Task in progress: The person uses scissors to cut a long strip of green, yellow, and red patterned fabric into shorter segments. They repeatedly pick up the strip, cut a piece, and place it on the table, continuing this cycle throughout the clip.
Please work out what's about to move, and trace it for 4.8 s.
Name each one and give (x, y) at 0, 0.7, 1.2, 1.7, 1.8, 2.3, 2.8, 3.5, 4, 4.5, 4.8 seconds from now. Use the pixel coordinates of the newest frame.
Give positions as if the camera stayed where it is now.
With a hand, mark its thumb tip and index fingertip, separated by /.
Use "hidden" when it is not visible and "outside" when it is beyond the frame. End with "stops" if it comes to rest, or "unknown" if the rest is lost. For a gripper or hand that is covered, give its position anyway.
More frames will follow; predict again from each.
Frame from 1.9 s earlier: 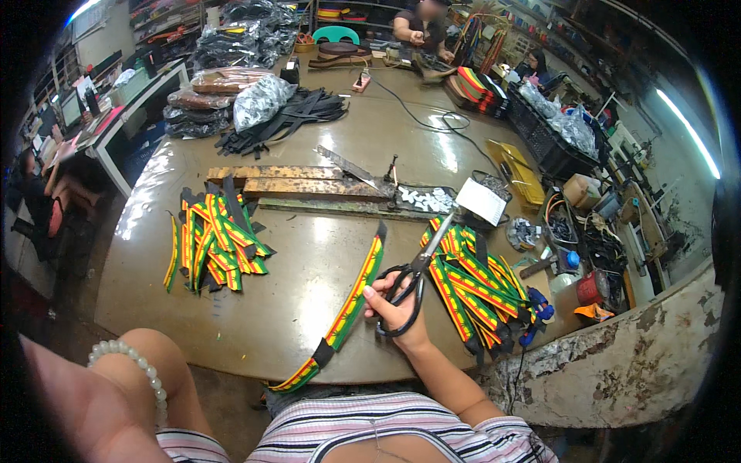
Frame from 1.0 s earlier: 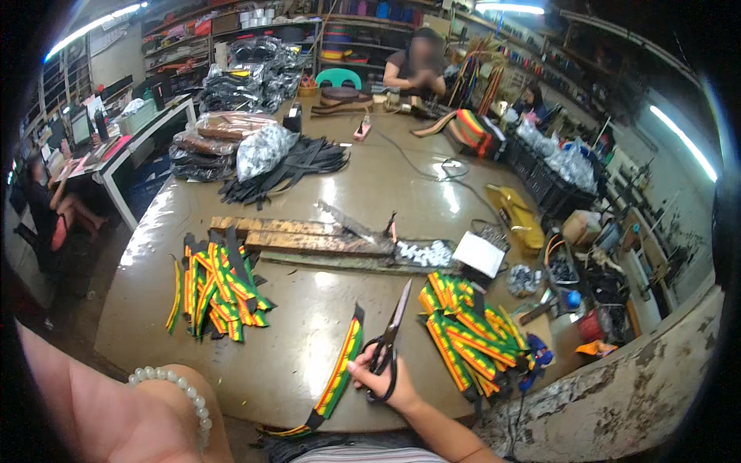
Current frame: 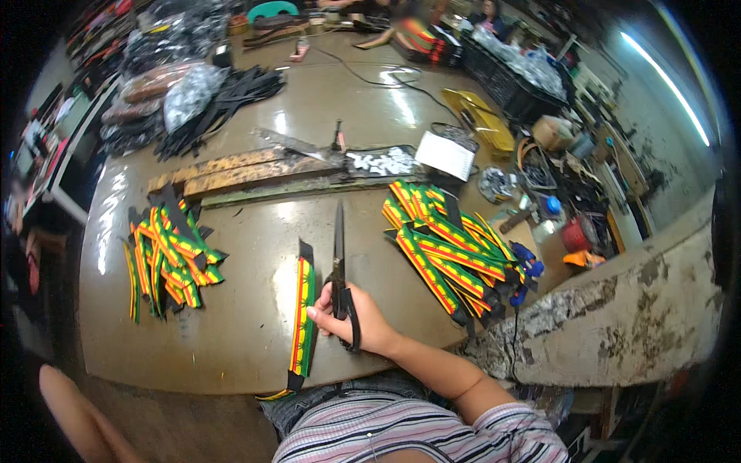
black-handled scissors: (339, 275) (416, 222) (336, 365) (337, 356) (337, 354) (348, 353) (323, 291) (327, 358) (321, 359) (329, 359) (328, 354)
long green, yellow and red fabric strip: (302, 324) (314, 310) (247, 316) (282, 329) (285, 327) (272, 355) (289, 328) (255, 328) (260, 330) (267, 328) (266, 326)
short green, yellow and red fabric segment: hidden hidden hidden hidden hidden (278, 253) (184, 256) stops
left hand: (170, 347)/(160, 306) (300, 365)/(310, 333) (258, 342)/(251, 282) (296, 354)/(291, 287) (299, 352)/(294, 286) (291, 344)/(283, 283) (298, 340)/(281, 303) (264, 341)/(259, 280) (270, 345)/(264, 283) (278, 343)/(272, 279) (279, 341)/(273, 278)
right hand: (309, 313)/(321, 305) (352, 249)/(372, 244) (336, 414)/(326, 367) (348, 415)/(343, 373) (351, 409)/(350, 380) (345, 387)/(355, 380) (294, 352)/(301, 323) (335, 404)/(316, 360) (331, 404)/(337, 379) (329, 394)/(333, 368) (326, 391)/(341, 368)

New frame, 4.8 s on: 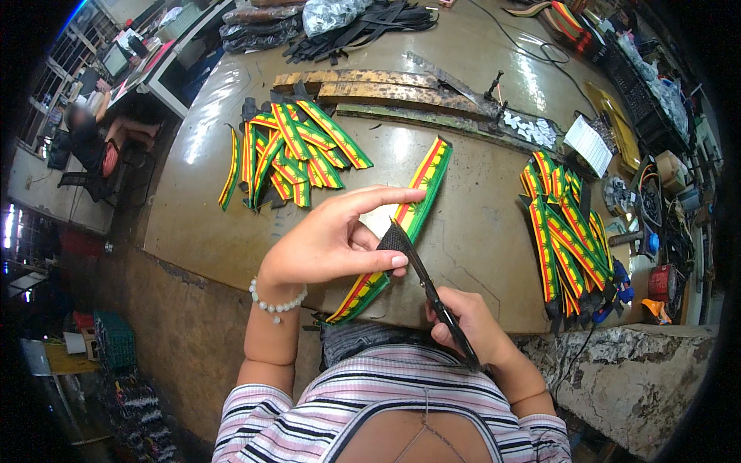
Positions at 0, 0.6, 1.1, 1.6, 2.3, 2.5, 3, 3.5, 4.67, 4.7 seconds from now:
black-handled scissors: (432, 296) (430, 300) (424, 306) (425, 307) (428, 258) (492, 236) (422, 297) (426, 280) (434, 276) (434, 276)
long green, yellow and red fabric strip: (391, 245) (383, 248) (372, 264) (369, 281) (347, 266) (437, 240) (370, 230) (373, 236) (370, 271) (370, 271)
short green, yellow and red fabric segment: hidden hidden hidden (424, 205) (317, 131) stops
left hand: (401, 265)/(416, 197) (390, 271)/(402, 202) (377, 284)/(398, 214) (386, 288)/(407, 217) (375, 212)/(348, 149) (418, 283)/(411, 249) (366, 248)/(379, 184) (379, 257)/(385, 184) (390, 275)/(406, 198) (390, 275)/(406, 198)
right hand: (415, 334)/(436, 316) (413, 332)/(436, 327) (412, 337)/(429, 324) (411, 337)/(427, 325) (383, 307)/(395, 293) (422, 260)/(444, 238) (409, 343)/(409, 300) (407, 334)/(440, 283) (415, 327)/(442, 288) (416, 324)/(443, 291)

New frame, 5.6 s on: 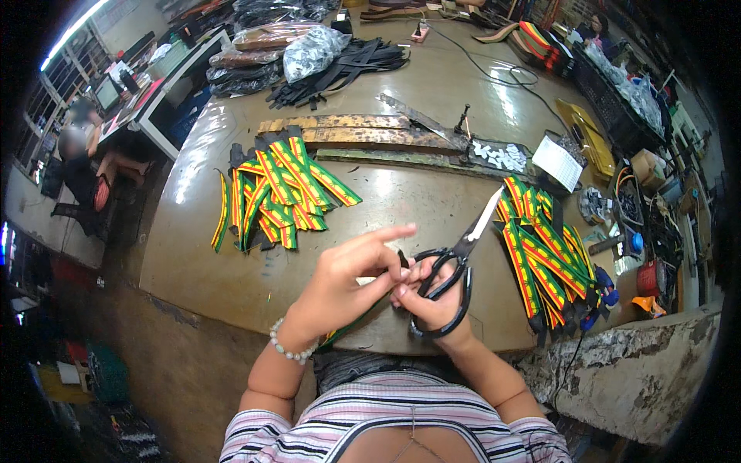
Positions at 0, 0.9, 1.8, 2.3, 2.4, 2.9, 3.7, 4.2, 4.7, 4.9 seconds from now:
black-handled scissors: (462, 250) (399, 326) (386, 311) (395, 318) (395, 318) (401, 318) (395, 270) (312, 313) (266, 275) (246, 255)
long green, yellow and red fabric strip: (365, 307) (306, 276) (330, 278) (342, 287) (347, 288) (346, 303) (363, 275) (203, 363) (206, 371) (127, 390)
short green, yellow and red fabric segment: hidden hidden hidden hidden hidden (373, 231) (278, 190) hidden hidden hidden
left hand: (396, 269)/(393, 260) (304, 284)/(317, 246) (339, 295)/(343, 230) (351, 310)/(353, 233) (355, 313)/(358, 237) (361, 310)/(368, 238) (371, 278)/(352, 211) (202, 364)/(205, 360) (183, 335)/(184, 324) (134, 377)/(112, 365)
right hand: (390, 296)/(410, 277) (394, 336)/(390, 327) (375, 345)/(408, 326) (386, 360)/(406, 327) (386, 362)/(406, 329) (418, 342)/(410, 358) (339, 318)/(348, 284) (224, 293)/(225, 288) (156, 231)/(147, 226) (157, 232)/(148, 227)

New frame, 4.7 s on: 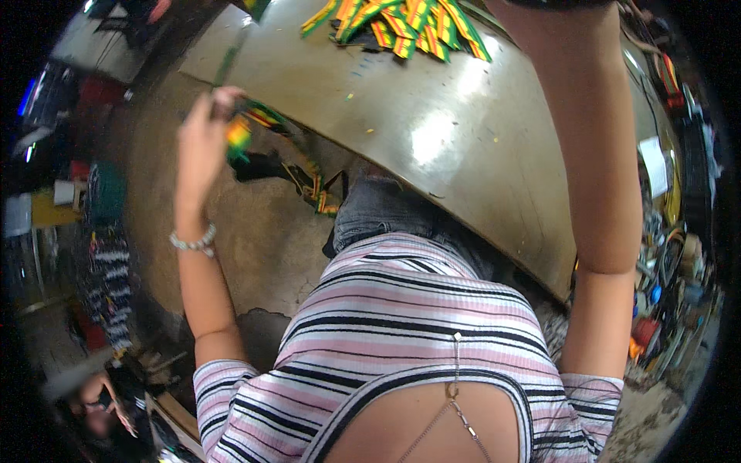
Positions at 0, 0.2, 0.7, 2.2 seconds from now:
black-handled scissors: outside outside outside (502, 97)
long green, yellow and red fabric strip: (239, 137) (104, 134) (286, 73) (460, 23)
left hand: (218, 105)/(223, 98) (126, 142)/(104, 121) (260, 121)/(246, 120) (472, 47)/outside

